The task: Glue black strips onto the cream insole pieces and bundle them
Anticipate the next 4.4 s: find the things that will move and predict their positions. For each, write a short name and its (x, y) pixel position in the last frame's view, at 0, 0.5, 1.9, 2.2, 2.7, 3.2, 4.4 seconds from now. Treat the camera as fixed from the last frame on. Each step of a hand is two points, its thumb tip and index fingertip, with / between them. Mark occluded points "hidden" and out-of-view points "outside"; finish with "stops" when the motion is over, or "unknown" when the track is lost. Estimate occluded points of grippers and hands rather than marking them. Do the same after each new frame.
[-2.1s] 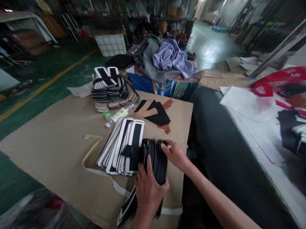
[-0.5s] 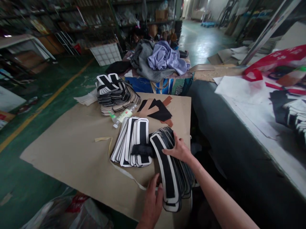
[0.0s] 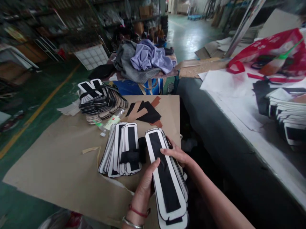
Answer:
thick stack of cream insole pieces with black strips: (165, 173) (165, 197) (155, 177) (161, 191) (161, 187) (156, 187) (153, 186)
left hand: (160, 159)/(166, 160) (160, 186)/(164, 180) (153, 172)/(155, 169) (155, 171)/(160, 168) (157, 167)/(159, 163) (154, 170)/(153, 165) (147, 179)/(143, 168)
right hand: (163, 150)/(166, 136) (159, 167)/(164, 146) outside/(150, 199) outside (179, 226)/(172, 217) (165, 228)/outside (161, 210)/(155, 198)

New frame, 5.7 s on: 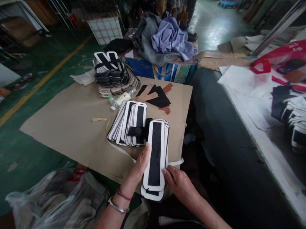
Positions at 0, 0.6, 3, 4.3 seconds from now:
thick stack of cream insole pieces with black strips: (156, 158) (155, 157) (155, 146) (154, 148)
long cream tying strip: (118, 148) (120, 149) (122, 162) (122, 162)
right hand: (163, 170)/(165, 179) (176, 163)/(175, 163) (163, 139)/(167, 142) (158, 153)/(165, 146)

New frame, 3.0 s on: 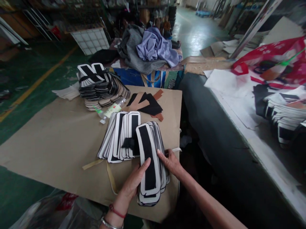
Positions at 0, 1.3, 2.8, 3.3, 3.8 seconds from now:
thick stack of cream insole pieces with black strips: (151, 160) (150, 163) (148, 162) (144, 166) (142, 165)
smaller stack of cream insole pieces with black strips: (120, 135) (120, 135) hidden (121, 126) (95, 133)
right hand: (158, 151)/(163, 153) (155, 168)/(161, 158) stops

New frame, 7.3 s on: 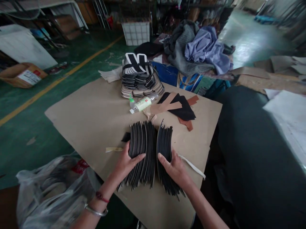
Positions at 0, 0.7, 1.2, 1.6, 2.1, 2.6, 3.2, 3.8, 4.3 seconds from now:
thick stack of cream insole pieces with black strips: (142, 153) (144, 152) (144, 151) (144, 149) (142, 156) (142, 156) (144, 148) stops
smaller stack of cream insole pieces with black strips: (167, 159) (171, 160) (170, 163) (166, 165) stops
long cream tying strip: (115, 150) (115, 150) (115, 150) (115, 150) (110, 159) (113, 202) (116, 187) (118, 175) (130, 147)
left hand: (144, 153)/(134, 141) (158, 159)/(137, 140) (158, 158)/(138, 140) (157, 159)/(137, 140) (121, 172)/(129, 166) (122, 182)/(124, 178) unknown
right hand: (161, 154)/(165, 146) (166, 121)/(166, 117) (167, 125)/(166, 123) (174, 155)/(170, 154) (178, 166)/(174, 161) (176, 161)/(174, 161) (117, 182)/(117, 169) (120, 182)/(125, 176) (118, 183)/(126, 172)

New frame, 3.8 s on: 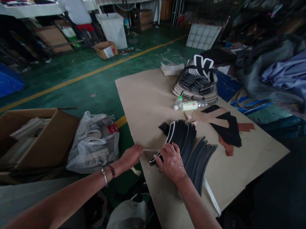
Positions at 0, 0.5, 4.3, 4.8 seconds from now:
long cream tying strip: (147, 150) (163, 135) hidden hidden
left hand: (141, 154)/(146, 153) (165, 124)/(163, 125) unknown

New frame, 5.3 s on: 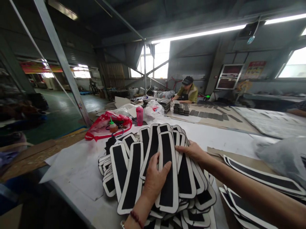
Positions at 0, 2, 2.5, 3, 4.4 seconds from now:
uneven stack of cream insole pieces with black strips: (168, 169) (171, 174) (184, 159) (181, 200) hidden
right hand: (176, 146)/(179, 143) (157, 166)/(162, 144) (178, 146)/(178, 137) (186, 185)/(186, 156) unknown

